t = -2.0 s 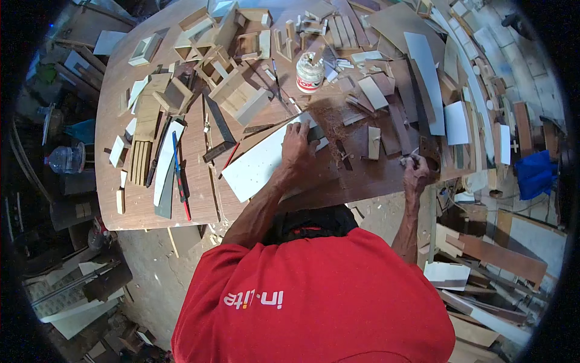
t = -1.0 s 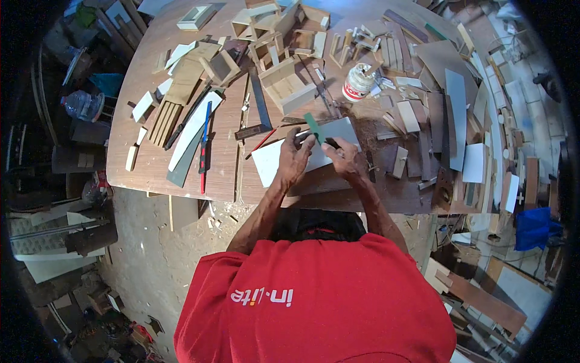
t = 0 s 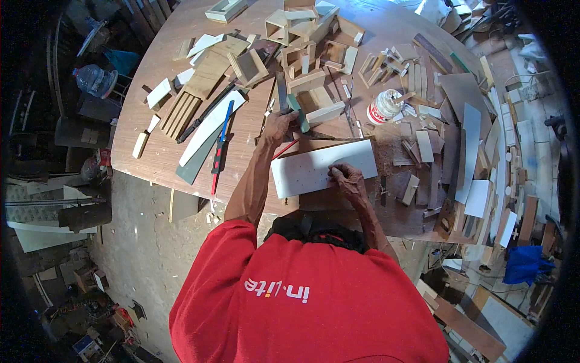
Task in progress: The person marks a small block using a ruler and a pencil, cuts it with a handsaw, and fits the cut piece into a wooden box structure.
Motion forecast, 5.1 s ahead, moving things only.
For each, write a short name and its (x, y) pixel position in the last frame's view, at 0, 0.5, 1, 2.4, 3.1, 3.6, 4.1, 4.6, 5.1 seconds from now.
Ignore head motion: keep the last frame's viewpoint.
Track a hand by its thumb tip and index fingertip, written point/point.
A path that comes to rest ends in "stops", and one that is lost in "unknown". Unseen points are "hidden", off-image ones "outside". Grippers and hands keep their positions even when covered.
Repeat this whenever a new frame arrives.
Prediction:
small green block: (298, 113) (299, 112) (299, 111) (325, 138) (340, 151) (345, 159) (355, 163) (359, 164) (363, 172)
left hand: (296, 112)/(299, 115) (296, 111)/(300, 115) (295, 110)/(299, 114) (327, 144)/(324, 135) (333, 152)/(336, 142) (343, 157)/(343, 148) (343, 174)/(342, 154) (360, 175)/(353, 148) (354, 184)/(362, 167)
right hand: (334, 169)/(331, 170) (335, 169)/(332, 169) (335, 168)/(332, 169) (336, 161)/(338, 152) (348, 169)/(352, 161) (352, 176)/(359, 165) (371, 189)/(372, 173) (439, 228)/(451, 224) (428, 227)/(437, 223)

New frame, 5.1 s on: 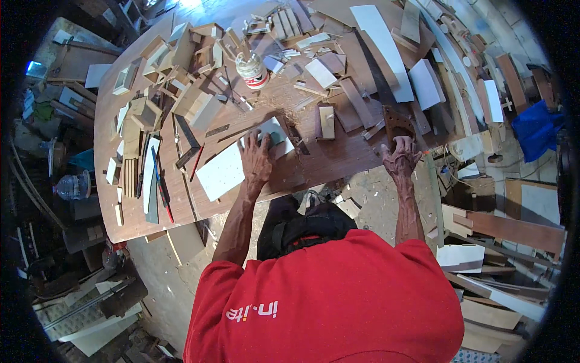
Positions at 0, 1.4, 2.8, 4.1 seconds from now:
small green block: (271, 136) (279, 123) (275, 119) (279, 123)
handsaw with wooden handle: (387, 97) (317, 192) (313, 196) (306, 191)
left hand: (271, 152)/(267, 133) (286, 131)/(282, 124) (281, 130)/(277, 119) (279, 137)/(279, 121)
right hand: (387, 148)/(396, 137) (338, 237)/(346, 240) (328, 236)/(337, 218) (325, 230)/(331, 212)

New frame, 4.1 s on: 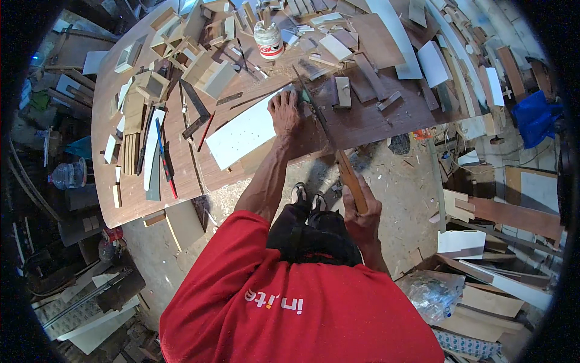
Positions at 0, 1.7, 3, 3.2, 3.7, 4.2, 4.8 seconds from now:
small green block: (292, 95) (307, 30) (211, 56) (181, 44) (157, 54) (140, 66) (99, 74)
handsaw with wooden handle: (333, 147) (358, 72) stops
right hand: (350, 192)/(354, 174) (361, 124)/(368, 104) (304, 107)/(302, 93) (288, 100)/(287, 89) (274, 104)/(271, 93) (253, 105)/(251, 92) (250, 104)/(245, 95)

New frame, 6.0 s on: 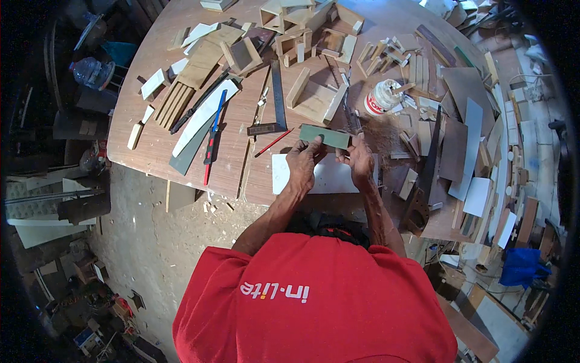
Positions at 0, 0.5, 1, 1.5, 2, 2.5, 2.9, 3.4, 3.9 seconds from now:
small green block: (324, 137) (332, 141) (335, 149) (321, 144) (318, 136) (309, 125) stops
left hand: (318, 138)/(317, 141) (310, 139)/(322, 143) (325, 153)/(327, 149) (310, 141)/(302, 127) (301, 134)/(303, 129) (300, 126)/(298, 124) stops
right hand: (364, 134)/(340, 136) (339, 148)/(335, 137) (336, 141)/(337, 136) (335, 149)/(334, 142) (332, 141)/(335, 134) (341, 140)/(342, 136) (338, 145)/(336, 141) stops

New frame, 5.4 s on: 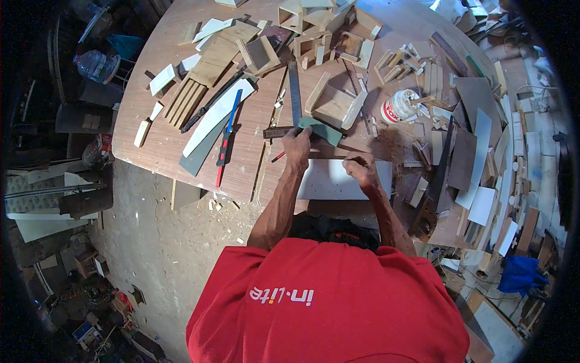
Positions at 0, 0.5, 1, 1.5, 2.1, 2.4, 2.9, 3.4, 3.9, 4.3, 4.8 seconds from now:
small green block: (321, 131) (236, 147) (226, 153) (303, 136) (323, 131) stops
red pencil: (278, 156) (303, 154) (329, 152) (356, 150) (367, 154) (366, 156) (358, 156) (359, 148) (360, 146) stops
left hand: (308, 128)/(310, 128) (223, 153)/(224, 149) (213, 160)/(213, 158) (289, 136)/(293, 135) (310, 129)/(313, 129) (311, 127)/(315, 127) stops
right hand: (342, 164)/(344, 168) (291, 149)/(289, 148) (285, 147)/(284, 144) (352, 148)/(353, 148) (373, 160)/(368, 157) (370, 162)/(367, 160) (364, 163)/(360, 163) (363, 156)/(362, 150) (366, 153)/(363, 148) (364, 151)/(363, 145) (362, 147)/(360, 141)

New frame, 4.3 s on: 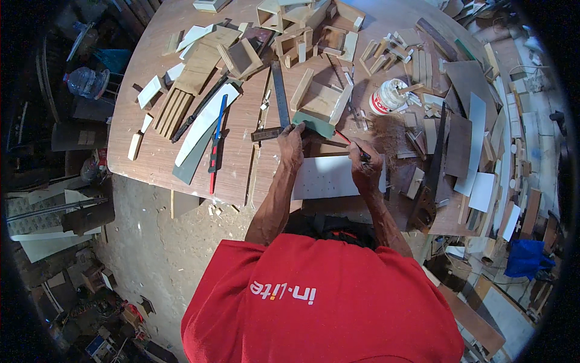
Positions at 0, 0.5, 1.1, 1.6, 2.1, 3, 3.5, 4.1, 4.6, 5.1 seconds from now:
small green block: (314, 124) (313, 124) (313, 124) (313, 124) (313, 124) (324, 146) (348, 165) (348, 165) (351, 166) (353, 172)
red pencil: (347, 140) (347, 138) (344, 134) (344, 134) (344, 135) (383, 152) (401, 154) (380, 163) (380, 166) (385, 166)
metal try square ruler: (281, 103) (281, 103) (281, 103) (281, 103) (281, 103) (281, 103) (281, 103) (277, 109) (287, 133) (352, 168)
left hand: (303, 123)/(305, 124) (302, 124)/(306, 124) (302, 124)/(306, 124) (301, 123)/(306, 124) (302, 123)/(306, 124) (312, 145)/(315, 145) (335, 169)/(330, 175) (270, 139)/(273, 127) (280, 176)/(282, 162) (335, 210)/(341, 196)
right hand: (355, 146)/(354, 140) (352, 141)/(350, 136) (350, 138)/(348, 132) (350, 137)/(347, 131) (350, 136)/(347, 131) (403, 158)/(386, 159) (395, 149)/(390, 153) (368, 168)/(373, 160) (367, 174)/(374, 158) (375, 182)/(378, 165)

